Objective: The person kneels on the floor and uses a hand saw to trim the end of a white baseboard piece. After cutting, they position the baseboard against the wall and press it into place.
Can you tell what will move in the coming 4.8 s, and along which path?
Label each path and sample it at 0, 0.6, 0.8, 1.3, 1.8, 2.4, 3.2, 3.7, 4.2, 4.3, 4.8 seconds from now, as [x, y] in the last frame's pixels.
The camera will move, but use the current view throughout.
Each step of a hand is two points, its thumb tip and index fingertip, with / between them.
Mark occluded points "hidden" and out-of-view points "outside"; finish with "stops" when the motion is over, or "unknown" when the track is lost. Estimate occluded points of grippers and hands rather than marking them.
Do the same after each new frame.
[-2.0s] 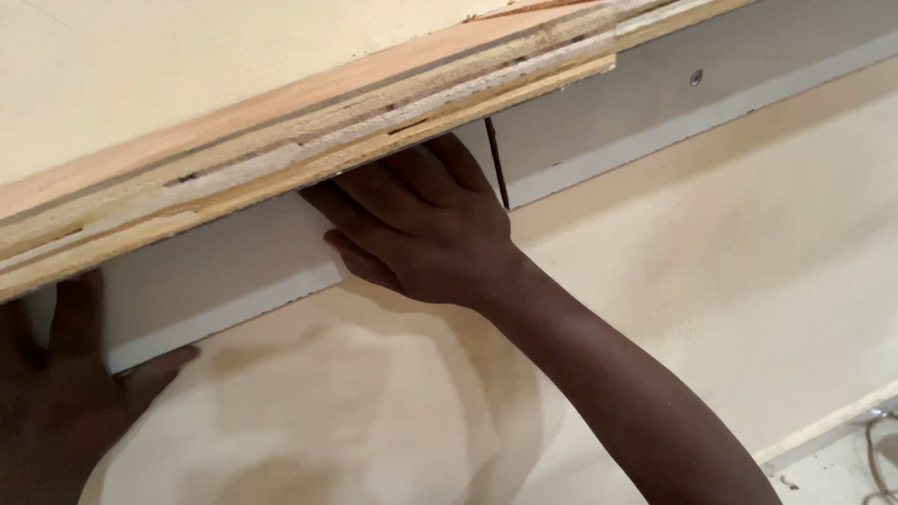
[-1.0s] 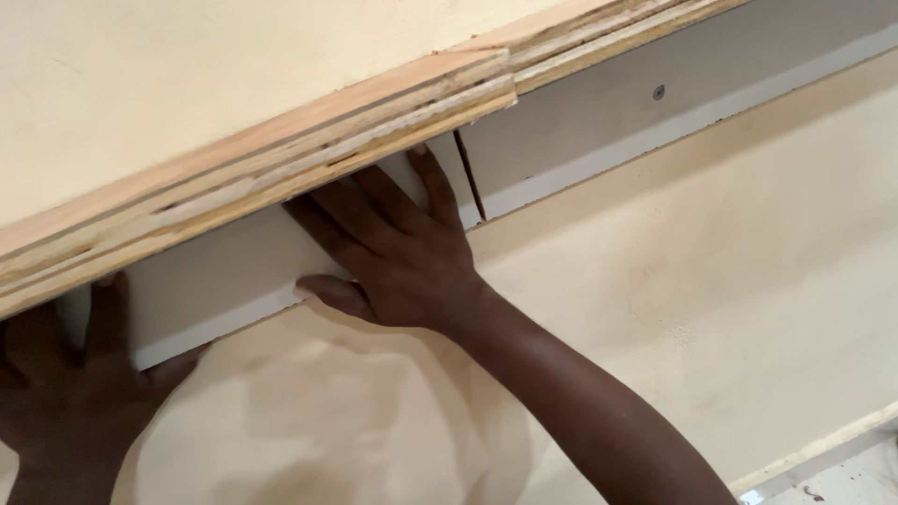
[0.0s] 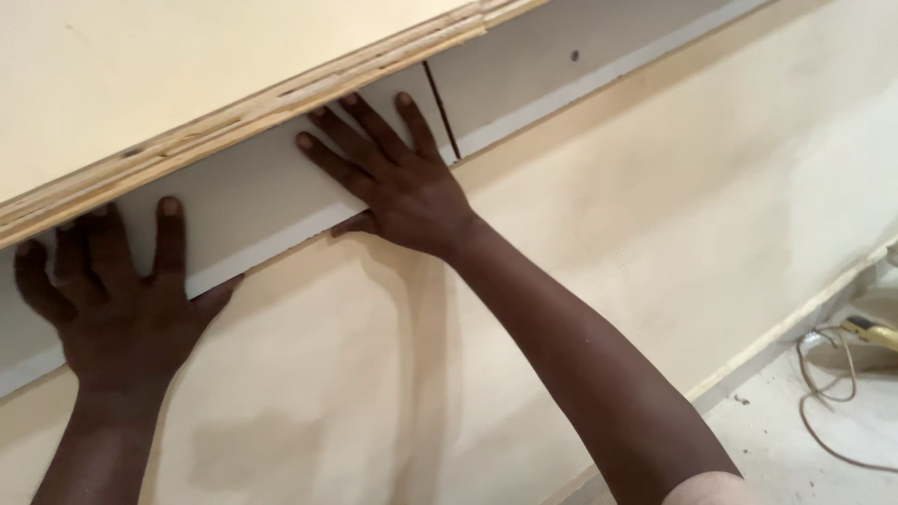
white laminated plywood board: [239, 203] [252, 195] [250, 199] [252, 202] [256, 191] [257, 187] [243, 189] [248, 188] [251, 186] [253, 185] [151, 222]
left hand: [230, 275]/[168, 203] [236, 271]/[175, 199] [236, 269]/[176, 196] [231, 273]/[170, 202] [238, 270]/[162, 210] [254, 270]/[171, 206] [249, 271]/[165, 205] [245, 273]/[162, 211] [243, 272]/[164, 210] [244, 273]/[165, 210] [260, 267]/[161, 185]
right hand: [324, 235]/[302, 138] [329, 222]/[320, 145] [327, 223]/[321, 146] [326, 223]/[320, 150] [322, 219]/[320, 138] [330, 212]/[342, 144] [327, 215]/[339, 146] stops

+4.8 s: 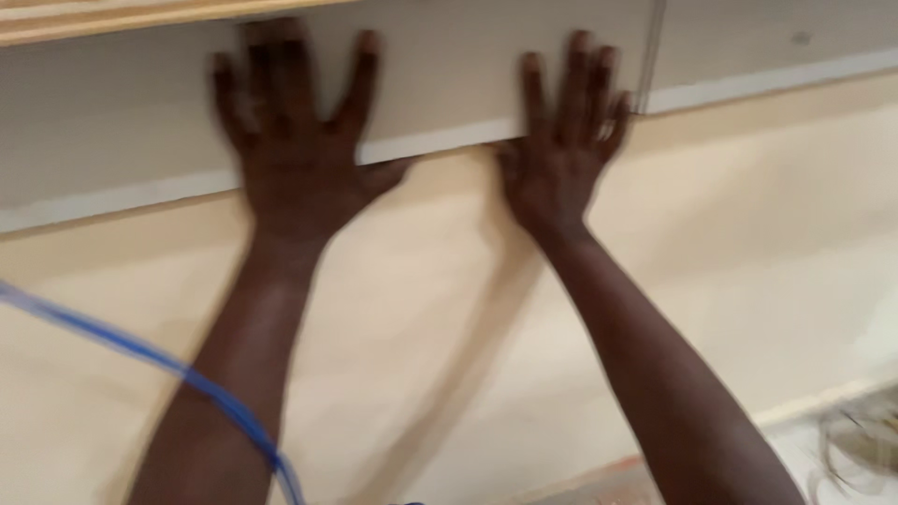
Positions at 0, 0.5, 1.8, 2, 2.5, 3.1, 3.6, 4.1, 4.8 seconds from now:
white laminated plywood board: [337, 77] [326, 84] [414, 76] [416, 76] [417, 79] [423, 77] [442, 67] [442, 62] [420, 51]
left hand: [409, 162]/[366, 41] [413, 153]/[372, 43] [417, 155]/[374, 38] [421, 155]/[375, 37] [415, 154]/[368, 43] [409, 158]/[364, 54] [385, 162]/[341, 73] [376, 150]/[350, 64] [341, 157]/[305, 65]
right hand: [496, 134]/[532, 55] [499, 135]/[534, 57] [501, 132]/[539, 61] [501, 133]/[539, 61] [498, 133]/[537, 62] [499, 135]/[539, 64] [506, 140]/[538, 67] [498, 141]/[521, 71] [495, 157]/[522, 76]

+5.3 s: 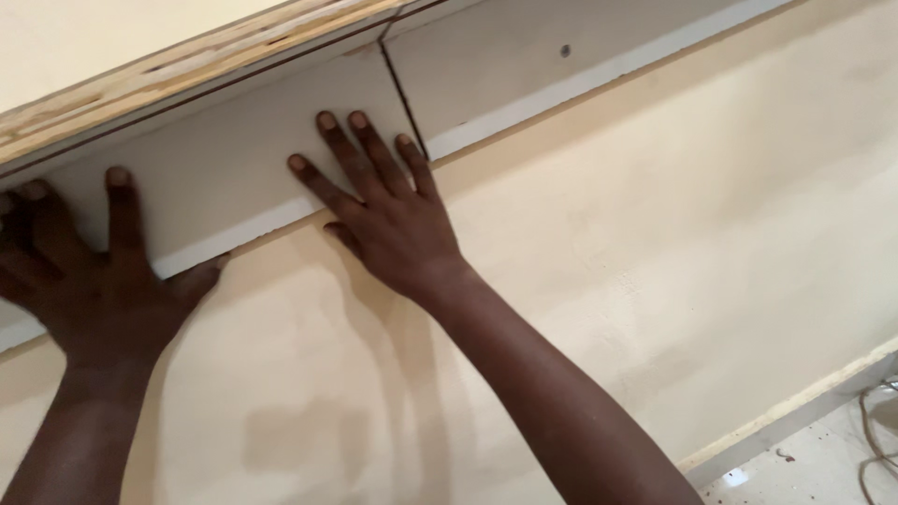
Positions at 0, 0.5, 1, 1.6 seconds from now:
white laminated plywood board: [217, 166] [196, 176] [187, 177] [195, 175]
right hand: [329, 228]/[295, 160] [323, 225]/[294, 160] [322, 223]/[296, 160] [344, 247]/[339, 188]

